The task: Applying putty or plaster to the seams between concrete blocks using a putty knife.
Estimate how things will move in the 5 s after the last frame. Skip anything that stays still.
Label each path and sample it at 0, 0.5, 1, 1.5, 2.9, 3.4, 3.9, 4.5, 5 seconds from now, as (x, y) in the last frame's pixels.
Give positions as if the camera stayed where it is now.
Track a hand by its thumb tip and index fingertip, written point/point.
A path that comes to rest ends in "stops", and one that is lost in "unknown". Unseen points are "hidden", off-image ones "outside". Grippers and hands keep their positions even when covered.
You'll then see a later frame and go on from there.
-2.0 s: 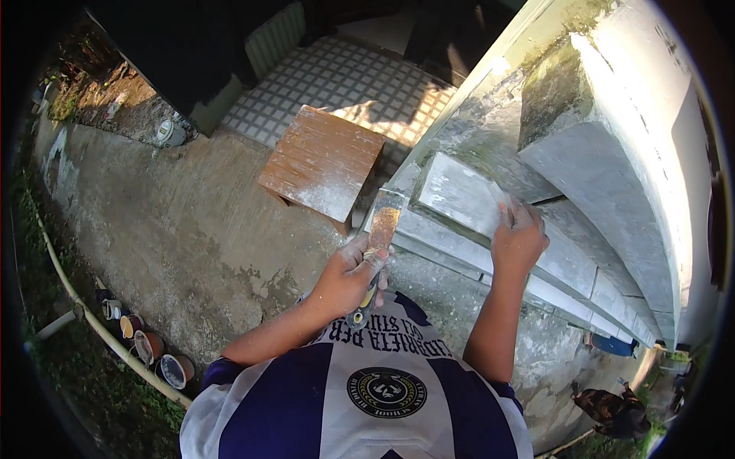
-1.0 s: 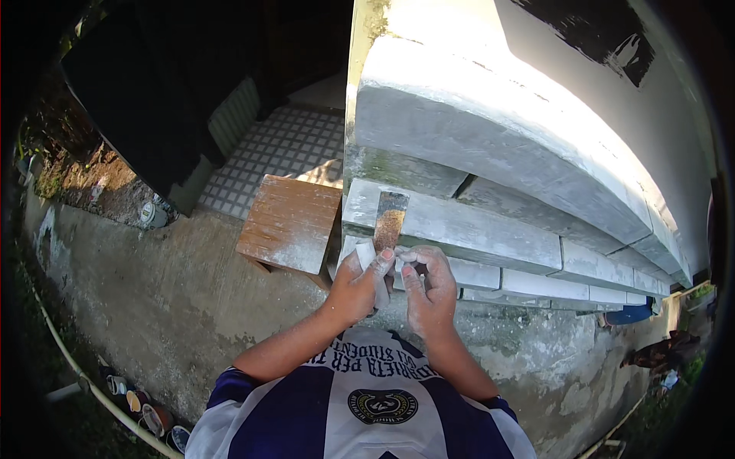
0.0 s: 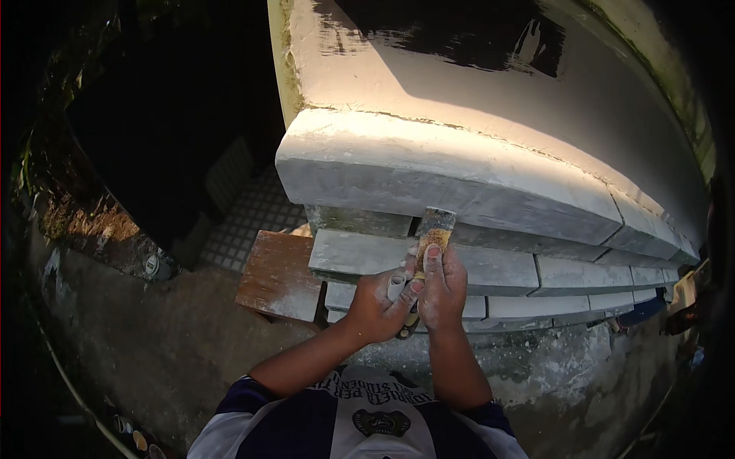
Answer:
rusty metal putty knife: (428, 255) (434, 254) (432, 260) (431, 249) (431, 229) (427, 228) (417, 251) (419, 249) (420, 242)
rolled whitish sandpaper: (396, 286) (403, 291) (403, 296) (400, 290) (398, 270) (392, 271) (386, 290) (386, 286) (387, 283)
left hand: (417, 289)/(418, 280) (421, 291)/(422, 288) (417, 289)/(415, 293) (420, 285)/(419, 283) (418, 265)/(418, 267) (415, 266)/(413, 270) (405, 285)/(408, 287) (404, 281)/(404, 281) (405, 278)/(405, 278)
right hand: (436, 246)/(416, 248) (439, 244)/(420, 255) (435, 249)/(417, 258) (433, 241)/(416, 251) (433, 219)/(414, 234) (427, 219)/(412, 235) (417, 242)/(403, 258) (417, 236)/(405, 250) (418, 232)/(406, 246)

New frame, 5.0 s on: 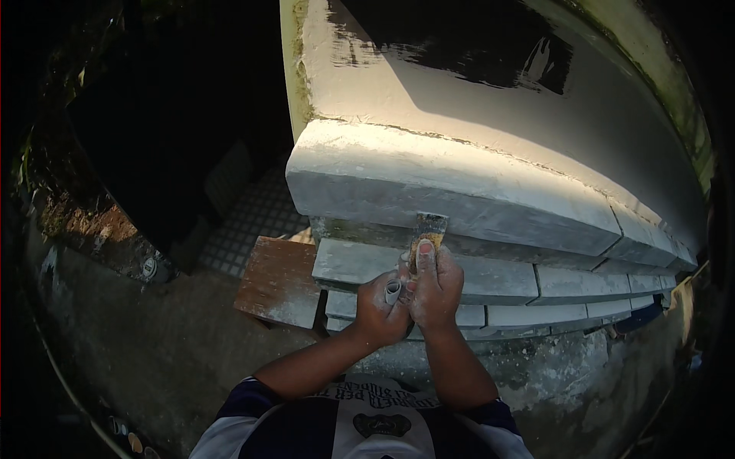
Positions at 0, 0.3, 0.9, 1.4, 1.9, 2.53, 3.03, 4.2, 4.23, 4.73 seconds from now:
rusty metal putty knife: (425, 252) (420, 250) (416, 247) (414, 238) (417, 231) (412, 251) (407, 261) (399, 267) (399, 266) (407, 238)
rolled whitish sandpaper: (392, 293) (388, 290) (381, 290) (379, 284) (381, 277) (378, 290) (376, 298) (369, 301) (369, 300) (370, 278)
right hand: (424, 243)/(411, 256) (420, 242)/(404, 257) (414, 238)/(401, 252) (410, 233)/(398, 249) (415, 223)/(399, 242) (411, 238)/(398, 256) (403, 251)/(392, 265) (396, 275)/(374, 269) (396, 274)/(374, 269) (406, 251)/(380, 254)

